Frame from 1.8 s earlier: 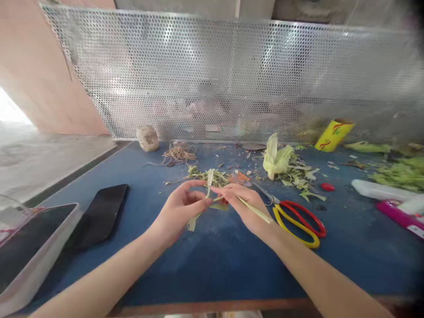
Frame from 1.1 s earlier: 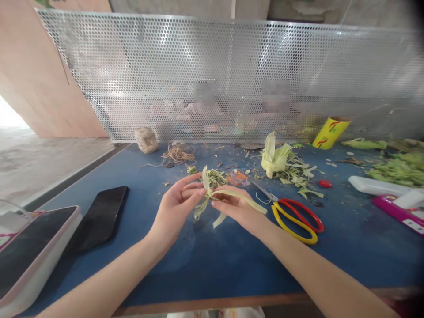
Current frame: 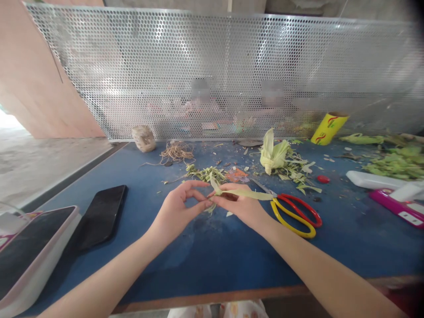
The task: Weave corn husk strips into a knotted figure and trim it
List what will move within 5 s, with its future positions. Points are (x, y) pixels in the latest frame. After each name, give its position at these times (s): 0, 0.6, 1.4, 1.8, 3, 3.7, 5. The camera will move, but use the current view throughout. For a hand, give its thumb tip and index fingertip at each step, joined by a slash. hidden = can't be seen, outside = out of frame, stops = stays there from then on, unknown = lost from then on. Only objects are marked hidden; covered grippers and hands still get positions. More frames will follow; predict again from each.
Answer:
knotted corn husk strips: (216, 194) (224, 186) (209, 194) (210, 195) (211, 196) (215, 195) (219, 189)
left hand: (211, 201)/(209, 187) (208, 201)/(205, 184) (212, 201)/(215, 202) (213, 199)/(211, 207) (212, 196)/(201, 184) (210, 198)/(210, 199) (202, 200)/(200, 196)
right hand: (212, 200)/(210, 200) (222, 185)/(221, 187) (218, 193)/(211, 195) (219, 191)/(213, 195) (213, 198)/(211, 197) (216, 194)/(219, 195) (219, 190)/(217, 193)

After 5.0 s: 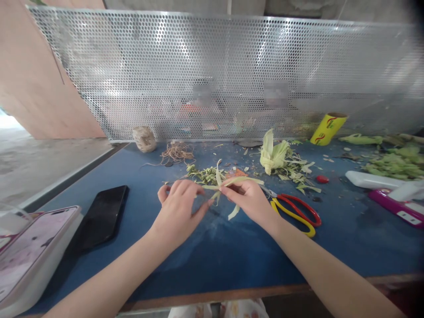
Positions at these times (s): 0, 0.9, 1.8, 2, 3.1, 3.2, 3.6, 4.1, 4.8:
knotted corn husk strips: (219, 188) (217, 190) (209, 193) (210, 194) (213, 192) (215, 192) (215, 197) (217, 203) (212, 202)
left hand: (203, 199)/(201, 195) (209, 188)/(219, 186) (209, 192)/(208, 180) (210, 192)/(210, 180) (215, 196)/(196, 194) (215, 198)/(196, 197) (211, 199)/(199, 198) (219, 208)/(206, 199) (216, 207)/(210, 193)
right hand: (220, 189)/(218, 192) (220, 191)/(224, 209) (220, 210)/(208, 206) (217, 208)/(212, 211) (220, 190)/(222, 195) (220, 191)/(226, 196) (217, 198)/(218, 214) (229, 207)/(231, 219) (228, 206)/(215, 205)

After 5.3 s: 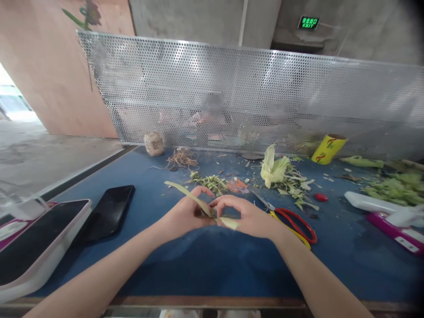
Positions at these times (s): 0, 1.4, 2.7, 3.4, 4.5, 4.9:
knotted corn husk strips: (214, 216) (218, 215) (218, 207) (214, 211) (220, 218) (221, 219)
left hand: (217, 224)/(212, 200) (219, 218)/(215, 203) (217, 209)/(215, 215) (214, 215)/(207, 218) (222, 222)/(218, 228) (223, 223)/(223, 229)
right hand: (219, 223)/(220, 220) (226, 217)/(221, 219) (217, 213)/(223, 223) (225, 209)/(214, 214) (219, 202)/(216, 200) (226, 208)/(208, 204)

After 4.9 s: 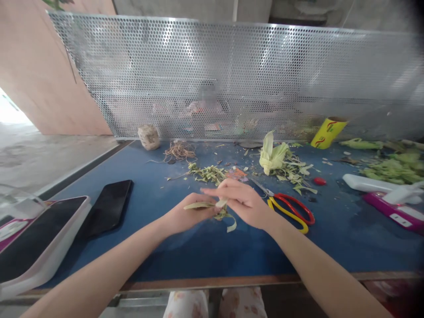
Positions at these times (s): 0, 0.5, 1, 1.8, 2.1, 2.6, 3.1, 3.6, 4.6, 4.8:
knotted corn husk strips: (218, 208) (212, 208) (213, 207) (212, 203) (211, 201) (207, 204) (203, 200) (207, 191) (211, 192) (211, 194)
left hand: (220, 211)/(221, 217) (218, 208)/(216, 217) (216, 203)/(215, 216) (214, 200)/(209, 213) (213, 201)/(210, 213) (212, 202)/(209, 213) (210, 193)/(206, 202) (206, 181)/(208, 185) (210, 185)/(211, 197) (212, 186)/(209, 195)
right hand: (223, 197)/(205, 194) (216, 209)/(214, 210) (217, 212)/(218, 215) (217, 209)/(220, 217) (217, 213)/(218, 221) (214, 213)/(210, 215) (215, 207)/(202, 201) (212, 202)/(214, 212) (209, 209)/(199, 192) (204, 216)/(201, 181)

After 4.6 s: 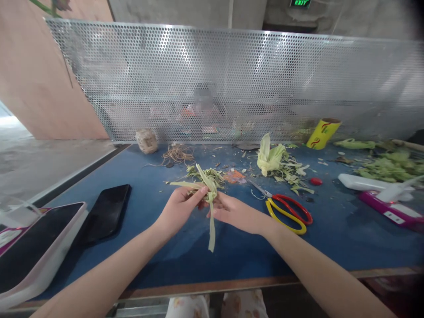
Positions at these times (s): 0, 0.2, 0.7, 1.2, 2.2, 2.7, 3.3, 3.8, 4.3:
left hand: (209, 188)/(211, 200) (211, 189)/(209, 198) (207, 190)/(200, 195) (204, 190)/(202, 194) (216, 200)/(210, 204) (207, 189)/(210, 207) (214, 209)/(217, 193) (197, 179)/(209, 187) (209, 197)/(204, 197)
right hand: (209, 212)/(198, 195) (205, 219)/(200, 185) (207, 200)/(205, 197) (213, 190)/(210, 191) (223, 185)/(213, 187) (213, 198)/(213, 197) (218, 190)/(216, 193) (214, 195)/(214, 197) (214, 197)/(218, 200)

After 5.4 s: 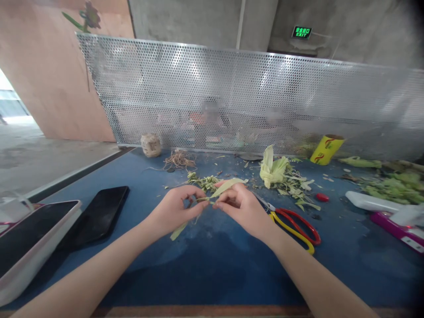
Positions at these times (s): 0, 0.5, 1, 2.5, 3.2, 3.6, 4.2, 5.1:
knotted corn husk strips: (210, 200) (208, 202) (209, 202) (219, 194) (219, 197) (217, 200) (213, 202) (211, 205)
left hand: (208, 203)/(207, 207) (210, 207)/(209, 211) (208, 206)/(199, 187) (209, 204)/(209, 207) (202, 199)/(212, 201) (209, 203)/(210, 196) (215, 211)/(215, 203) (212, 210)/(209, 212)
right hand: (217, 204)/(215, 189) (217, 208)/(214, 197) (208, 212)/(202, 202) (219, 194)/(218, 193) (219, 195)/(216, 199) (216, 202)/(218, 201) (215, 203)/(203, 201) (217, 200)/(215, 200)

